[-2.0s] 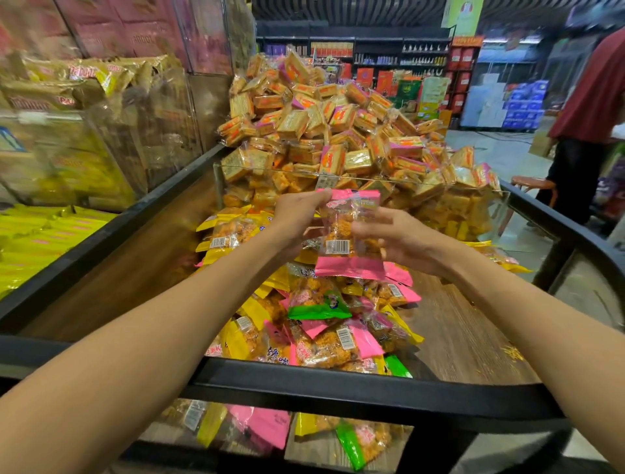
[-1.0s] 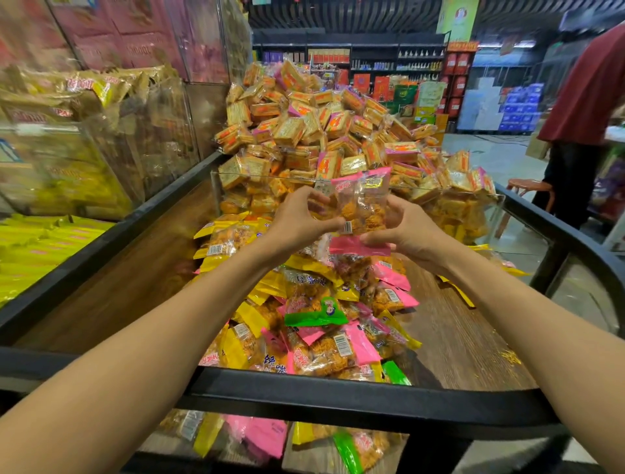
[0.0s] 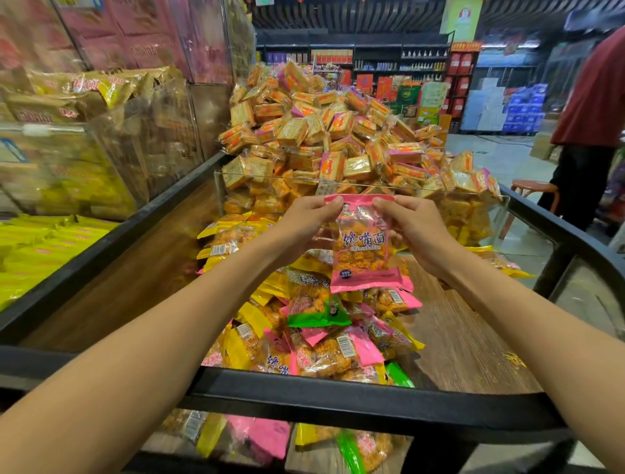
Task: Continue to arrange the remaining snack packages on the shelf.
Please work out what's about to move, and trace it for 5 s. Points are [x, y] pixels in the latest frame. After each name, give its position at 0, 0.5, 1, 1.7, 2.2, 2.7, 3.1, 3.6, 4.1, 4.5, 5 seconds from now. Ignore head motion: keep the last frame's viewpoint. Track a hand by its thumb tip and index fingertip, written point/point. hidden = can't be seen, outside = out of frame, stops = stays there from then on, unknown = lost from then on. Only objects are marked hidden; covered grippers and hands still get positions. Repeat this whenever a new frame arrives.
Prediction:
pink-edged snack packet: [363, 242] [358, 243] [343, 225] [355, 201] [285, 198] [284, 233] [278, 237] [271, 246] [256, 267] [244, 283] [244, 283]
left hand: [344, 197]/[352, 213] [344, 192]/[347, 214] [316, 179]/[324, 194] [341, 239]/[333, 198] [280, 196]/[258, 184] [280, 224]/[266, 217] [274, 226]/[261, 221] [277, 224]/[257, 241] [358, 217]/[339, 217] [483, 242]/[456, 244] [510, 259]/[489, 264]
right hand: [374, 200]/[370, 214] [375, 198]/[368, 211] [348, 272]/[337, 229] [364, 232]/[362, 209] [370, 239]/[367, 225] [393, 249]/[390, 241] [440, 252]/[434, 249] [424, 255]/[419, 252] [515, 260]/[504, 256] [611, 284]/[605, 277] [602, 274]/[593, 265]

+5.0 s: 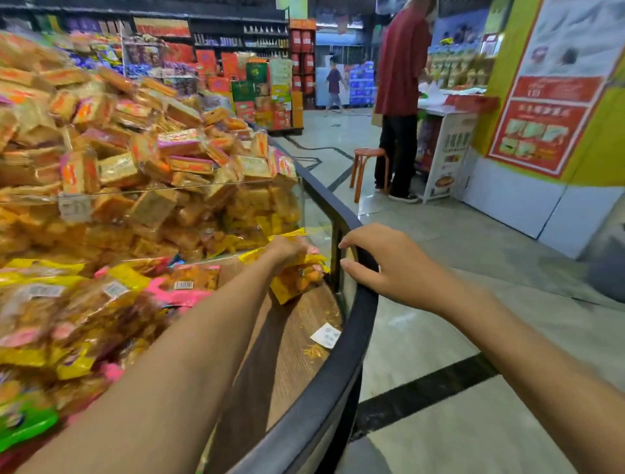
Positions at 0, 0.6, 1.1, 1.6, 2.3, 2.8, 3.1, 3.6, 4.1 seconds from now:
yellow-edged snack packet: [293, 250] [259, 229] outside outside outside outside outside outside outside
left hand: [307, 243]/[295, 251] [259, 245]/[250, 234] [17, 312]/[16, 288] outside/[3, 287] outside outside outside outside outside
right hand: [337, 259]/[337, 247] [307, 250]/[304, 233] [32, 214]/[87, 250] [43, 230]/[50, 258] outside/[21, 260] [46, 318]/[44, 272] [29, 310]/outside [26, 314]/[47, 260] outside

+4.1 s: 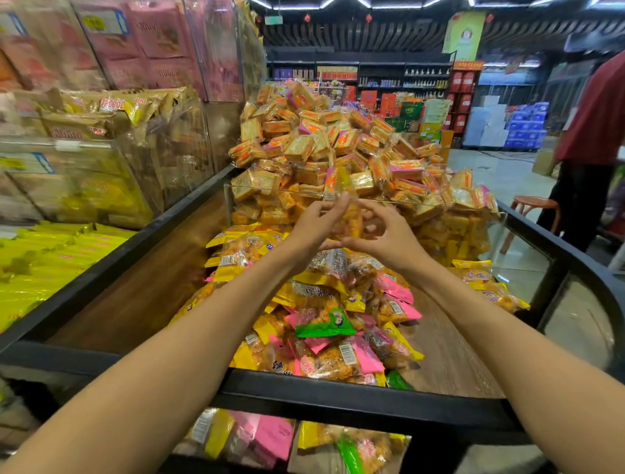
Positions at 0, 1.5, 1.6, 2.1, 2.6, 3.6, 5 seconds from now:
yellow-edged snack packet: [349, 210] [341, 228] [346, 223] [303, 211] [278, 238] [270, 237] [270, 237]
yellow-edged snack packet: [473, 277] [473, 277] [473, 277] [473, 277] [473, 277] [473, 277] [453, 250]
left hand: [349, 195]/[350, 209] [321, 193]/[327, 211] [339, 203]/[337, 217] [299, 220]/[283, 206] [290, 244]/[263, 228] [446, 238]/[426, 240] [458, 270]/[453, 259]
right hand: [339, 236]/[351, 197] [350, 255]/[340, 241] [355, 247]/[345, 236] [374, 238]/[375, 227] [418, 262]/[416, 259] [555, 277]/[561, 286] [506, 249]/[506, 251]

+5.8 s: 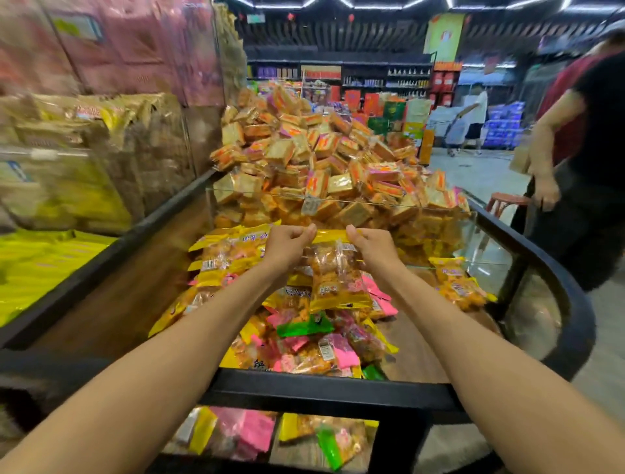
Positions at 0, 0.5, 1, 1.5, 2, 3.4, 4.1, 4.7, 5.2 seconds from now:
yellow-edged snack packet: [337, 271] [315, 253] [328, 242] [325, 225] [335, 243] [289, 238] [289, 248] [271, 249] [271, 249]
left hand: [314, 224]/[318, 241] [302, 220]/[303, 228] [318, 274]/[307, 242] [324, 218]/[323, 228] [329, 226]/[340, 241] [280, 228]/[283, 235] [279, 235]/[269, 246] [419, 243]/[404, 248] [459, 292]/[446, 294]
right hand: [345, 224]/[344, 245] [321, 292]/[319, 259] [332, 280]/[337, 252] [322, 259]/[334, 227] [356, 210]/[344, 227] [359, 250]/[355, 243] [395, 267]/[392, 264] [518, 276]/[516, 278] [533, 281]/[525, 278]

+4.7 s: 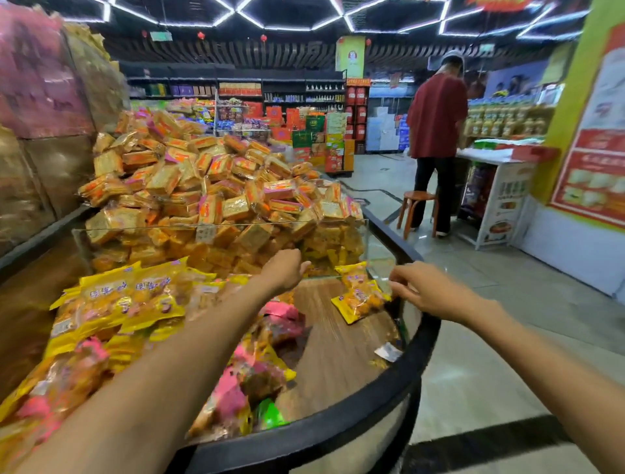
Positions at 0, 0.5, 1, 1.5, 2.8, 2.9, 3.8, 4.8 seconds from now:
yellow-edged snack packet: [359, 302] [367, 301] [362, 312] [364, 299] [196, 286] [196, 287] [187, 297] [187, 267]
left hand: [308, 260]/[296, 267] [361, 298]/[351, 301] [378, 318]/[356, 302] [376, 298]/[352, 281] [204, 250]/[212, 262] [204, 253]/[210, 264] [191, 248]/[205, 257] [198, 301]/[187, 268]
right hand: [387, 282]/[389, 282] [399, 284]/[396, 281] [396, 283]/[392, 278] [394, 285]/[391, 278] [226, 245]/[226, 261] [225, 245]/[224, 261] [224, 246]/[218, 255] [213, 296]/[210, 273]

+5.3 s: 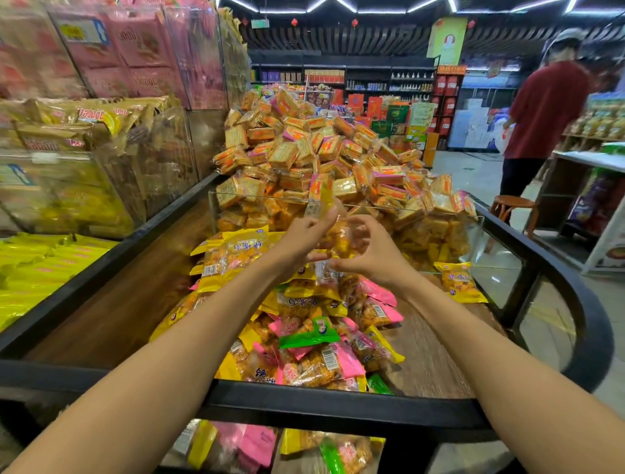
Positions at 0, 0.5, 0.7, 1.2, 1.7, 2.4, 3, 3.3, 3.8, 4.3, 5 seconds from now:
yellow-edged snack packet: [332, 227] [346, 247] [347, 250] [333, 247] [333, 230] [307, 222] [288, 257] [293, 253] [279, 256] hidden hidden
yellow-edged snack packet: [459, 281] [459, 281] [459, 281] [459, 281] [459, 281] [459, 281] [459, 281] [459, 281] [459, 281] [468, 281] [473, 286]
left hand: [340, 209]/[343, 232] [343, 231]/[352, 250] [347, 226]/[358, 240] [322, 210]/[327, 226] [340, 235]/[326, 225] [314, 222]/[290, 202] [287, 232]/[280, 232] [289, 236]/[279, 234] [411, 231]/[397, 240] [465, 277]/[446, 285] [476, 279]/[468, 281]
right hand: [327, 262]/[343, 220] [374, 208]/[372, 217] [371, 214]/[366, 235] [345, 216]/[340, 230] [344, 271]/[333, 251] [358, 249]/[357, 233] [390, 257]/[386, 249] [425, 254]/[418, 247] [519, 272]/[517, 265] [533, 272]/[529, 265] [532, 271]/[529, 269]

